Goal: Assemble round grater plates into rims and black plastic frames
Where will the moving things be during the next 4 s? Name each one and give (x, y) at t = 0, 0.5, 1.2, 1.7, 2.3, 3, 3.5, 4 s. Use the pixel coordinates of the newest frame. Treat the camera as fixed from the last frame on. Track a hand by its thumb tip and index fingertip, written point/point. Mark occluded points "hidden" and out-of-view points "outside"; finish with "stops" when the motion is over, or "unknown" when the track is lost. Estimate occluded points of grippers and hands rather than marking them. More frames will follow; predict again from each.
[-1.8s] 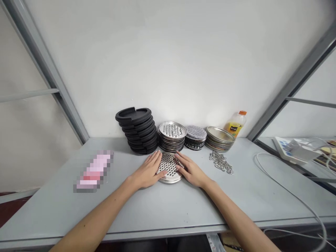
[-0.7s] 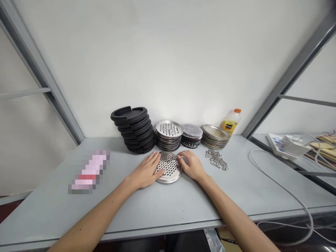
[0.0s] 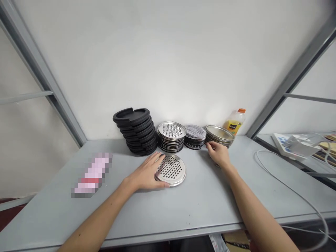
round perforated metal grater plate with rim: (171, 169) (171, 170) (172, 156) (176, 162) (179, 166) stops
round black plastic frame: (131, 115) (131, 115) (131, 115) (131, 115) (131, 115) (132, 116) (121, 118) (105, 141)
left hand: (168, 188)/(165, 155) (167, 190)/(169, 160) (163, 160)/(166, 155) (166, 164)/(169, 159) (125, 139)/(126, 128) (119, 126)/(121, 120) (109, 128)/(112, 123) (90, 161)/(98, 157)
right hand: (208, 144)/(206, 145) (204, 148)/(201, 147) (197, 149)/(194, 151) (182, 165)/(179, 153) (189, 158)/(184, 155) (193, 159)/(184, 151) (191, 157)/(186, 154) (182, 191)/(175, 168)

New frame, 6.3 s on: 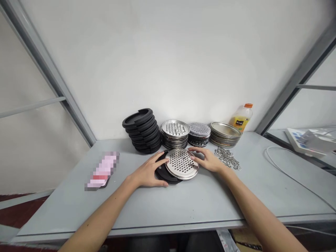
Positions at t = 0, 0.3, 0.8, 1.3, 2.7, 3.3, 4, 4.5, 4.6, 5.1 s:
round perforated metal grater plate with rim: (182, 164) (182, 164) (179, 166) (178, 166) (173, 165) (173, 165) (173, 164) (173, 164) (173, 164) (174, 161)
left hand: (168, 188)/(169, 159) (167, 187)/(170, 160) (167, 187)/(169, 159) (165, 186)/(166, 158) (165, 183)/(163, 150) (165, 184)/(164, 154) (164, 183)/(163, 155) (165, 185)/(165, 157) (165, 186)/(165, 157) (166, 174)/(166, 155)
right hand: (192, 157)/(188, 151) (194, 176)/(186, 151) (190, 178)/(182, 151) (195, 177)/(185, 152) (187, 177)/(181, 152) stops

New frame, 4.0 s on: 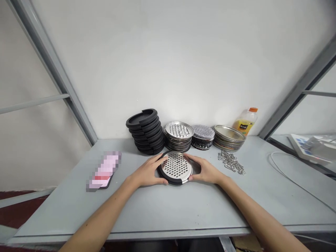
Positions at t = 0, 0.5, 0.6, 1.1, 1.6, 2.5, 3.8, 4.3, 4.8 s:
round perforated metal grater plate with rim: (176, 167) (177, 166) (177, 166) (178, 164) (181, 161) (179, 165) hidden hidden hidden
round black plastic frame: (172, 169) (173, 168) (173, 168) (174, 167) (177, 166) (175, 169) (182, 175) (178, 170) (176, 169)
left hand: (167, 186)/(166, 157) (168, 188)/(168, 159) (168, 188)/(169, 159) (169, 176)/(169, 157) (173, 176)/(173, 158) (172, 186)/(174, 159) (176, 202)/(179, 163) (170, 189)/(174, 164) (169, 185)/(171, 161)
right hand: (189, 179)/(184, 153) (190, 180)/(184, 154) (189, 179)/(184, 154) (189, 180)/(183, 156) (191, 166)/(189, 155) (189, 173)/(185, 155) (190, 155)/(192, 168) (192, 155)/(186, 160) (187, 166)/(185, 155)

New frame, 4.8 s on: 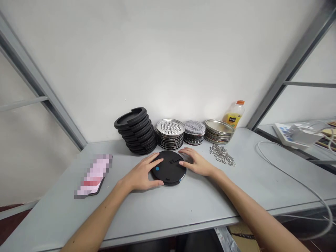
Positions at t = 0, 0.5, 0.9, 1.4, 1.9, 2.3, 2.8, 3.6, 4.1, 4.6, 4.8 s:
small metal wire hook: hidden hidden hidden hidden hidden hidden (210, 147) (197, 146) (177, 149) (180, 150) (180, 149)
right hand: (179, 163)/(178, 152) (185, 181)/(176, 152) (182, 181)/(176, 150) (190, 153)/(187, 147) (213, 149)/(210, 143) (212, 148)/(209, 146) (210, 148)/(209, 147) (196, 143)/(195, 141) (176, 144)/(174, 145) (180, 147)/(176, 146) (181, 145)/(175, 144)

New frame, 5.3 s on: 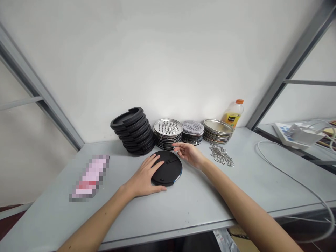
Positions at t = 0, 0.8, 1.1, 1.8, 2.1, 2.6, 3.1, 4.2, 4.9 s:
round black plastic frame: (165, 168) (166, 167) (165, 173) (168, 175) (170, 174) stops
small metal wire hook: (176, 149) (176, 150) (176, 149) (176, 151) (171, 152) (171, 153) (167, 153) (164, 155) (164, 155)
left hand: (165, 192)/(165, 162) (167, 185)/(164, 161) (169, 185)/(165, 167) (168, 198)/(167, 163) (176, 174)/(170, 151) (163, 166)/(162, 146) (165, 166)/(164, 151) (161, 155)/(165, 153) (160, 157)/(166, 156)
right hand: (180, 146)/(174, 145) (175, 147)/(172, 146) (177, 144)/(173, 148) (177, 144)/(177, 145) (173, 151)/(171, 151) (173, 152)/(171, 148) (171, 152)/(169, 151) (169, 155)/(163, 155) (170, 156)/(163, 155)

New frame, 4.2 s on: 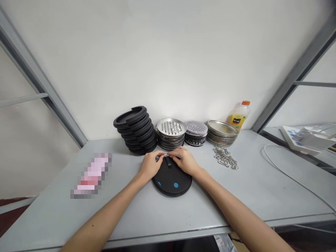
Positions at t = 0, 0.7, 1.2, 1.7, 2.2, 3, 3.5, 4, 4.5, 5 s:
left hand: (163, 155)/(167, 153) (162, 157)/(168, 156) (169, 161)/(169, 154) (170, 163)/(169, 154) (170, 162)/(168, 155) (171, 161)/(168, 158) stops

